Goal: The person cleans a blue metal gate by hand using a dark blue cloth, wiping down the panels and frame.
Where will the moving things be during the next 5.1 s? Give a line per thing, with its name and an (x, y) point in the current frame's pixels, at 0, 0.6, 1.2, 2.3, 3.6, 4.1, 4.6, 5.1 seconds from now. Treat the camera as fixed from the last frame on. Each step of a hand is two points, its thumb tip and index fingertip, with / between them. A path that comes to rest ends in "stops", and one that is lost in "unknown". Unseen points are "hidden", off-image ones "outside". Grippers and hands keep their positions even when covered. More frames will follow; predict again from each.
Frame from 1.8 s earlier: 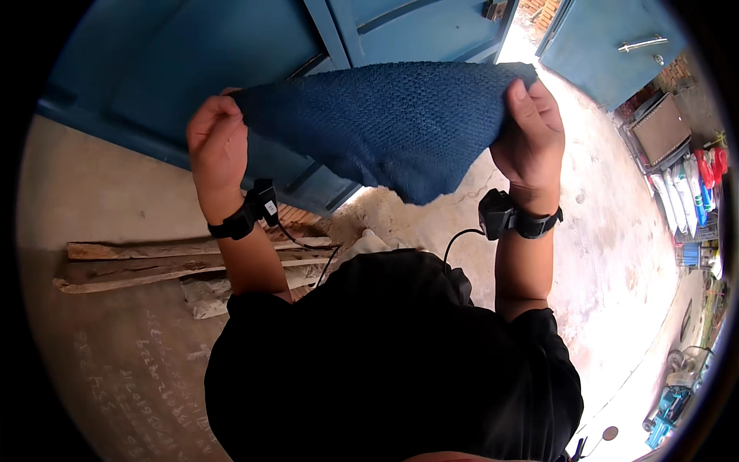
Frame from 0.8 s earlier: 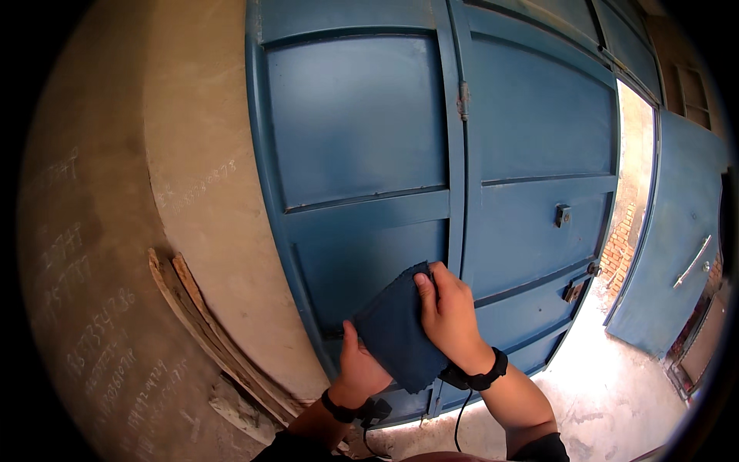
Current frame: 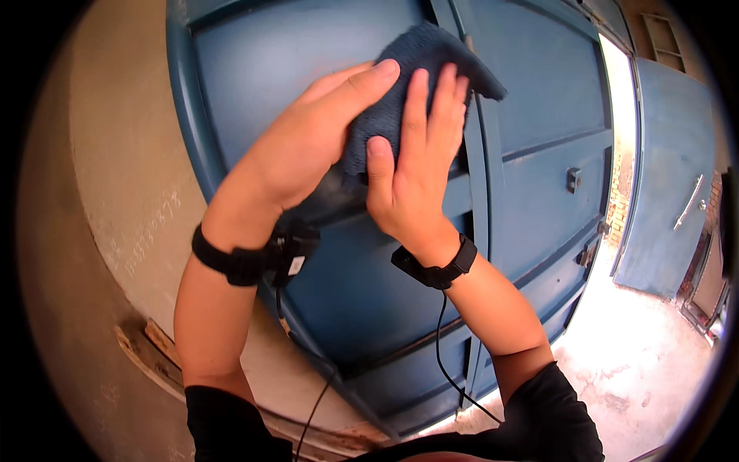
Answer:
dark blue cloth: (410, 81) outside outside outside (166, 6) (176, 7) outside outside
left hand: (373, 62)/(403, 79) (212, 171)/(178, 137) outside outside (190, 37)/(169, 32) (197, 24)/(177, 33) outside outside
right hand: (369, 136)/(418, 69) outside outside outside (164, 19)/(166, 0) (163, 10)/outside outside outside

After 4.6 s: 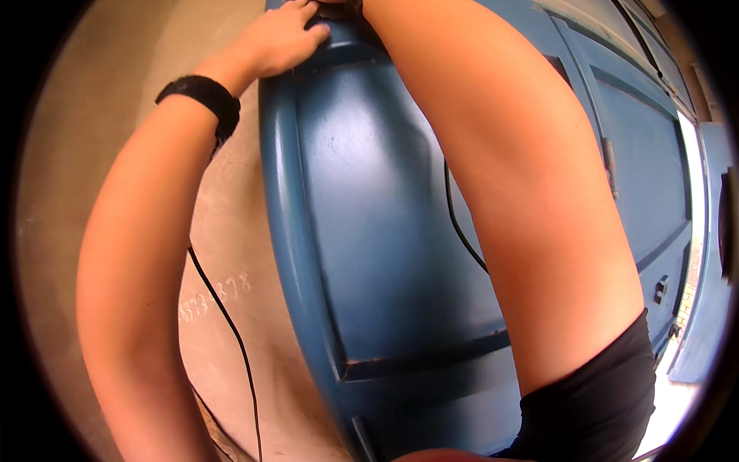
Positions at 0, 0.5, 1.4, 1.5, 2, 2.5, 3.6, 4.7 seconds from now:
dark blue cloth: (333, 12) (359, 13) (568, 34) (563, 42) (545, 27) (439, 6) (325, 21) (323, 55)
left hand: (322, 25)/outside (352, 26)/outside (587, 58)/(559, 27) (583, 59)/(555, 29) (563, 47)/(530, 23) (442, 19)/(406, 10) (326, 135)/(275, 77) (324, 134)/(277, 77)
right hand: outside outside (541, 10)/outside (539, 16)/(533, 4) (524, 8)/outside outside (312, 6)/(318, 6) (308, 63)/(319, 51)

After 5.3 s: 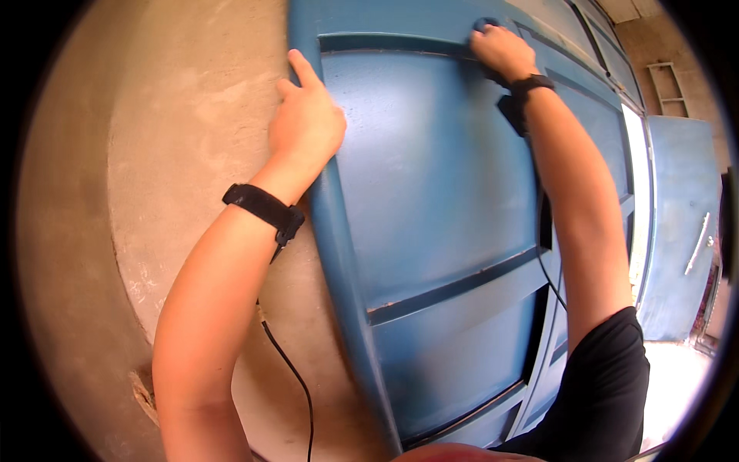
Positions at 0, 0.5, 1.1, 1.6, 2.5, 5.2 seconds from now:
dark blue cloth: (487, 40) (335, 12) (490, 33) (507, 43) (537, 77) (546, 101)
left hand: (328, 108)/(286, 57) (299, 113)/(264, 58) (255, 116)/(238, 61) (256, 116)/(238, 58) (240, 116)/(228, 62) unknown
right hand: (473, 32)/(481, 30) (344, 23)/(340, 18) (490, 10)/(490, 12) (492, 15)/(492, 15) (519, 39)/(512, 29) (536, 73)/(537, 75)

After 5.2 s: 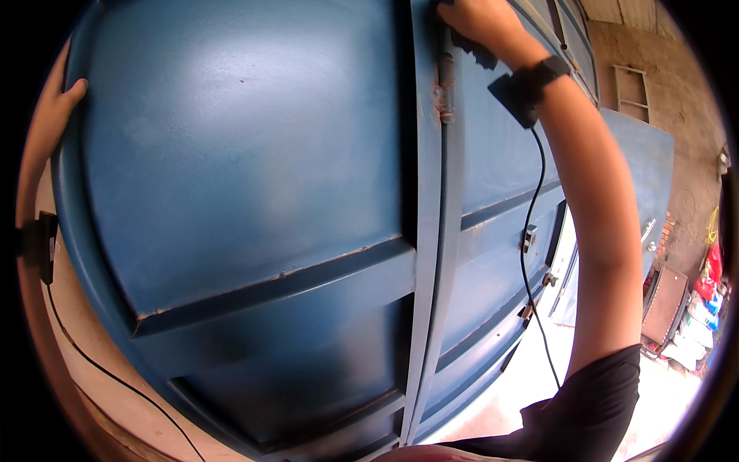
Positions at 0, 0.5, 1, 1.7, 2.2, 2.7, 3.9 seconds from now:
dark blue cloth: (464, 39) (471, 18) outside (448, 19) outside (476, 92) (426, 220)
right hand: (454, 1)/(455, 5) outside outside outside outside (464, 83)/(458, 60) (428, 218)/(416, 205)

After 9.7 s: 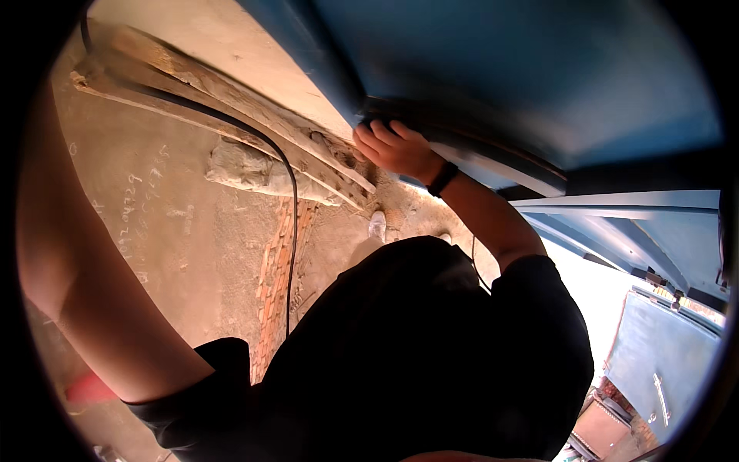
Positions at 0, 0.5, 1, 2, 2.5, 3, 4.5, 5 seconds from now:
dark blue cloth: (379, 118) (297, 31) (335, 58) (466, 154) (328, 87) hidden hidden hidden
right hand: (367, 140)/(362, 133) (298, 36)/(269, 28) (338, 84)/(316, 69) (455, 176)/(441, 159) (336, 95)/(320, 56) unknown

